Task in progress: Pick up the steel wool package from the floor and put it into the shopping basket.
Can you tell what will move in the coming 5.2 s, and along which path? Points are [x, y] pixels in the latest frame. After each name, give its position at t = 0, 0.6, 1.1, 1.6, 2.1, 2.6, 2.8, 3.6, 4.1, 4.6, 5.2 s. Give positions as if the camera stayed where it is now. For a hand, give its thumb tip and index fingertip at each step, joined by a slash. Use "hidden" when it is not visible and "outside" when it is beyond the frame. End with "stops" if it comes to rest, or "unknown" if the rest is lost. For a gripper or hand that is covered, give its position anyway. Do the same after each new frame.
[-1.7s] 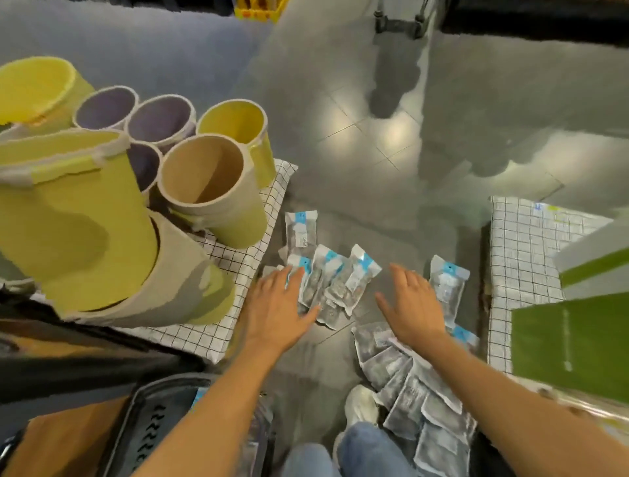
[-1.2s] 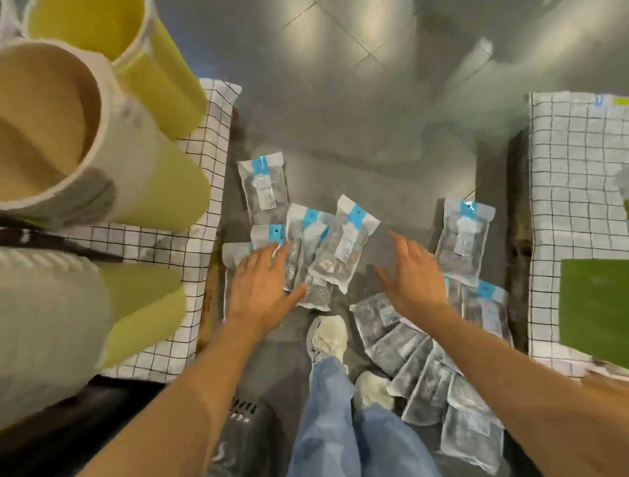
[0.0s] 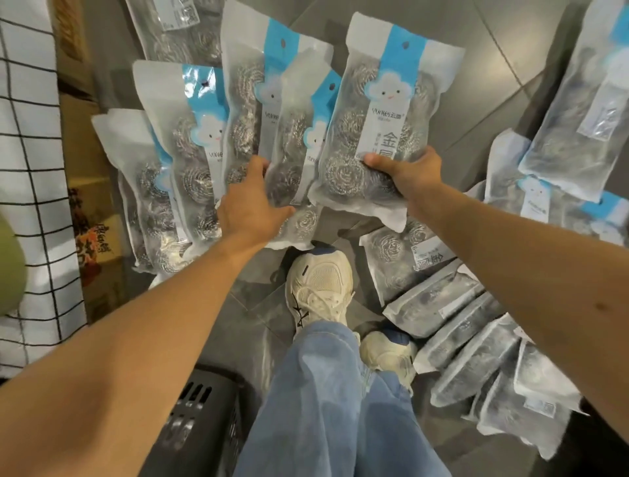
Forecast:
steel wool package: [383, 118] outside hidden hidden hidden outside outside outside outside outside hidden
steel wool package: [263, 113] hidden hidden hidden hidden outside outside outside outside outside hidden
left hand: [299, 205]/[267, 168] [163, 217]/[33, 84] unknown
right hand: [356, 151]/[394, 157] outside unknown

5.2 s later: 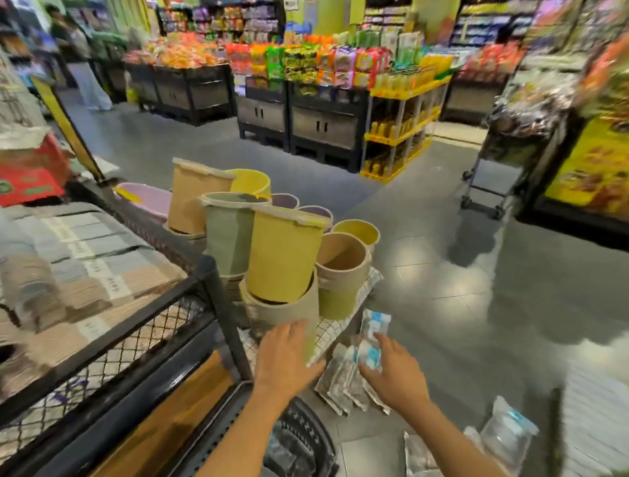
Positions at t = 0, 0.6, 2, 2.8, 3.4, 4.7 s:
steel wool package: [366, 374] [366, 374] [366, 374] [393, 378] [417, 331] [395, 293]
steel wool package: [346, 376] [346, 376] [346, 376] [365, 369] [379, 321] [325, 322]
left hand: [328, 354]/[306, 311] [432, 317]/[412, 280] [370, 365]/[360, 347] [366, 377]/[354, 368] [382, 329]/[373, 323] [338, 334]/[312, 327]
right hand: [356, 358]/[371, 330] [460, 326]/[475, 309] [391, 366]/[404, 362] [386, 383]/[396, 388] [412, 336]/[424, 340] [403, 311]/[400, 291]

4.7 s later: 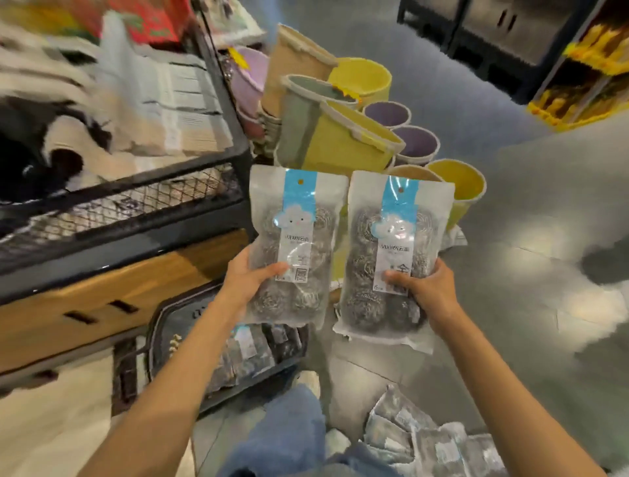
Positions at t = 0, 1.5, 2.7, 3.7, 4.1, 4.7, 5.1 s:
steel wool package: [391, 256] [254, 319] [269, 328] [269, 328] hidden hidden hidden
steel wool package: [293, 246] [197, 345] [201, 340] stops
left hand: [291, 263]/[278, 244] [199, 347]/[186, 351] [224, 356]/[212, 342] [214, 307]/[210, 284] [272, 285]/[276, 254] [375, 283]/[381, 250] [402, 268]/[404, 240]
right hand: [382, 278]/[402, 257] [251, 326]/[263, 319] [261, 340]/[262, 321] [238, 302]/[248, 286] [304, 302]/[327, 287] [410, 302]/[434, 291] [434, 293]/[457, 280]

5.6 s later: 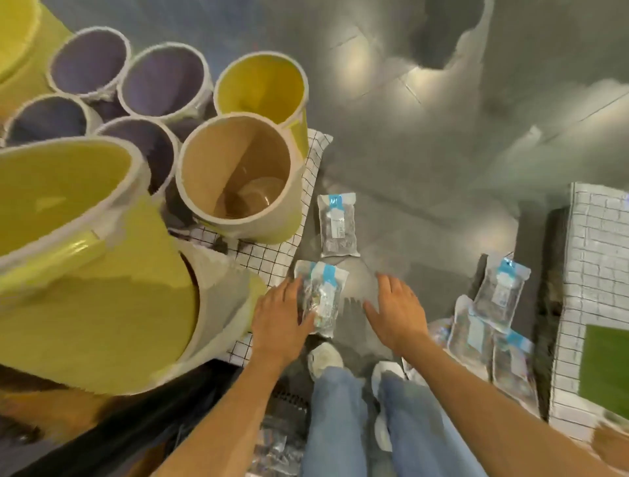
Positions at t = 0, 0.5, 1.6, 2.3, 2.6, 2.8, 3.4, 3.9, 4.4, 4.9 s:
steel wool package: [323, 298] [323, 298] [353, 286] [437, 307] [488, 384] [496, 451] outside outside outside outside
steel wool package: [303, 280] [303, 280] [316, 292] [339, 296] [347, 355] [339, 428] outside outside outside outside
left hand: [315, 303]/[295, 269] [306, 292]/[299, 278] [316, 298]/[309, 300] [341, 310]/[329, 301] [352, 397]/[337, 368] outside/[326, 471] outside outside outside outside
right hand: [366, 296]/[377, 269] [332, 302]/[350, 285] [348, 293]/[356, 294] [429, 326]/[444, 320] [480, 404]/[497, 393] outside/[504, 458] outside outside outside outside

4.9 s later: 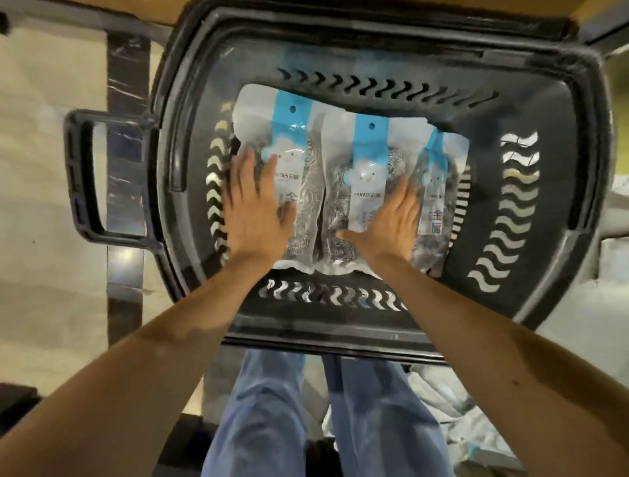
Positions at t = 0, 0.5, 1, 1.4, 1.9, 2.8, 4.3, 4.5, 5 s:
steel wool package: [481, 413] [481, 413] [481, 413] [481, 413] [481, 413] [481, 413] [486, 420] [487, 421] outside
steel wool package: [452, 449] [452, 449] [452, 449] [452, 449] [452, 449] [452, 449] [450, 450] [449, 449] outside
left hand: [293, 197]/[266, 149] [309, 219]/[288, 164] [304, 219]/[286, 154] [440, 397]/[476, 14] unknown
right hand: [338, 229]/[403, 174] [318, 250]/[352, 170] [338, 217]/[371, 149] outside unknown

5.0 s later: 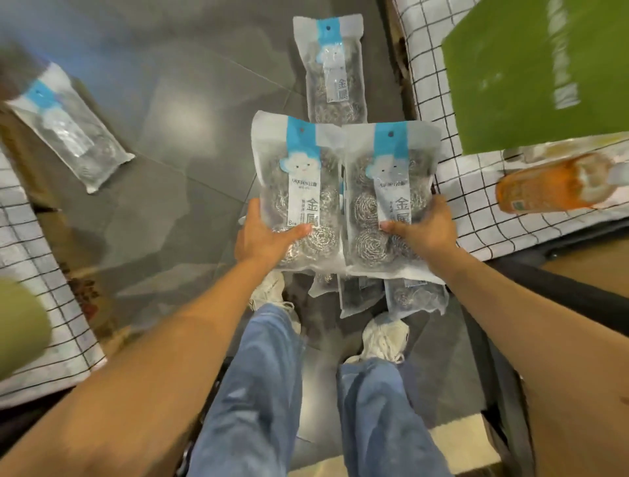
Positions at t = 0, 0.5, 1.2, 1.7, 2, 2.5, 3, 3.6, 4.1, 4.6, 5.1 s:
steel wool package: [300, 192] hidden hidden hidden hidden outside outside stops
steel wool package: [391, 200] hidden hidden hidden hidden hidden outside outside stops
left hand: [312, 221]/[266, 196] [120, 342]/outside unknown
right hand: [379, 224]/[414, 203] [595, 279]/outside unknown

